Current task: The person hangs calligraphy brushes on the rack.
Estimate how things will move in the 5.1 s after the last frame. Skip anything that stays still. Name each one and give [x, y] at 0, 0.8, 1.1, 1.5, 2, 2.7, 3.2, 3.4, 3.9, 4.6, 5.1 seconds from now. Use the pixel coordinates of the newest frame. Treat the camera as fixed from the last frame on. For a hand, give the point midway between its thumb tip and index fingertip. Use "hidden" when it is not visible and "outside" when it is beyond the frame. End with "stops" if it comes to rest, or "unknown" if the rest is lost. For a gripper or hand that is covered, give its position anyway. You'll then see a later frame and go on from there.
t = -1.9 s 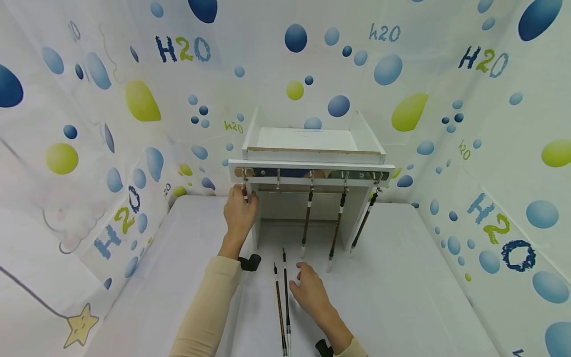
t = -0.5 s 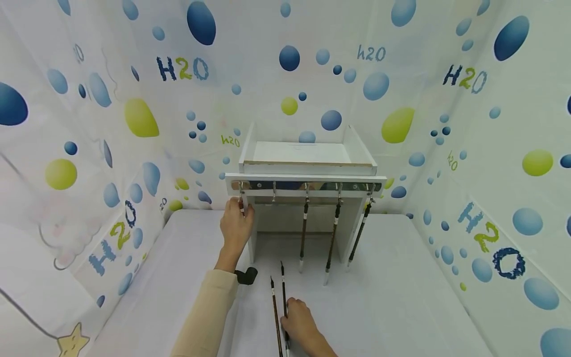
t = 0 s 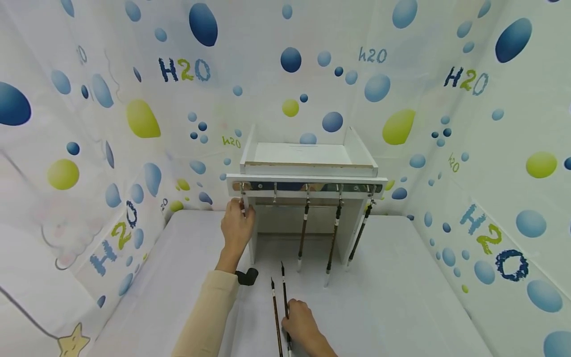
dark brown calligraphy brush: [286, 309] [287, 298] [287, 295] [286, 285] [287, 270] [283, 260] stops
right hand: [280, 315] [281, 298] [281, 293] [280, 287] [280, 276] [277, 269] stops

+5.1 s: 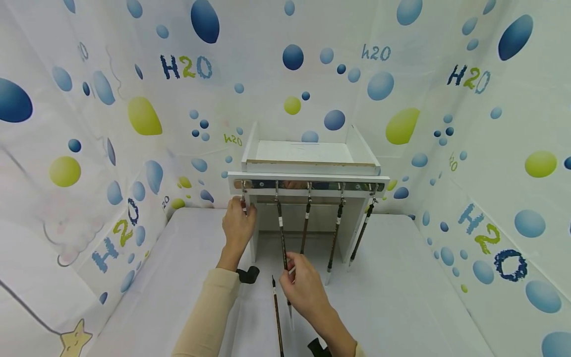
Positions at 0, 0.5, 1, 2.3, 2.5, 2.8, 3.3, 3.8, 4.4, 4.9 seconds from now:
dark brown calligraphy brush: [285, 257] [283, 257] [282, 254] [277, 232] stops
right hand: [279, 265] [277, 265] [276, 262] [270, 245] [269, 244] [269, 244] [272, 237] [298, 213] [361, 175] [372, 179]

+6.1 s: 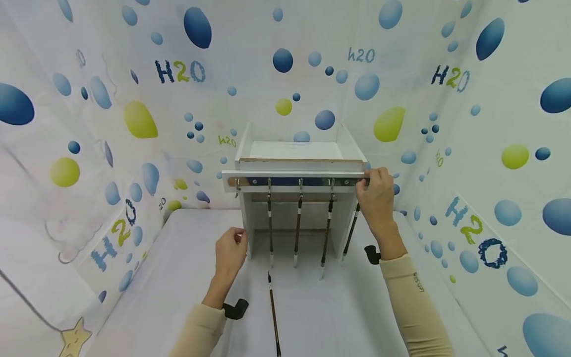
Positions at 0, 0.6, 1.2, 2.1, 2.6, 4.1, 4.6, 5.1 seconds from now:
reddish-brown calligraphy brush: [275, 320] [275, 320] [275, 321] [266, 308] [257, 288] [241, 252] [241, 247] [241, 238]
left hand: [239, 232] [264, 293] [265, 307] [258, 289] [249, 267] [233, 238] [233, 234] [234, 232]

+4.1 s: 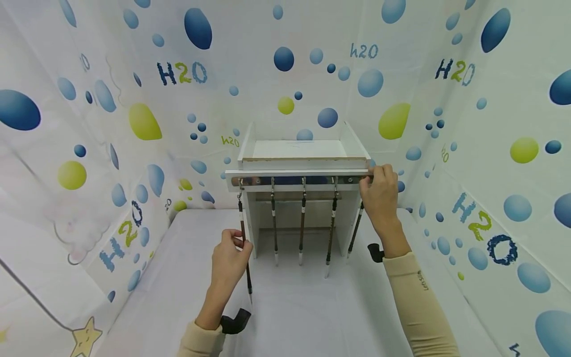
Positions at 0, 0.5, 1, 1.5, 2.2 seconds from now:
reddish-brown calligraphy brush: [245, 252] [246, 247] [246, 238] [247, 228] [246, 228]
left hand: [237, 238] [237, 234] [238, 232] [240, 227] [240, 224]

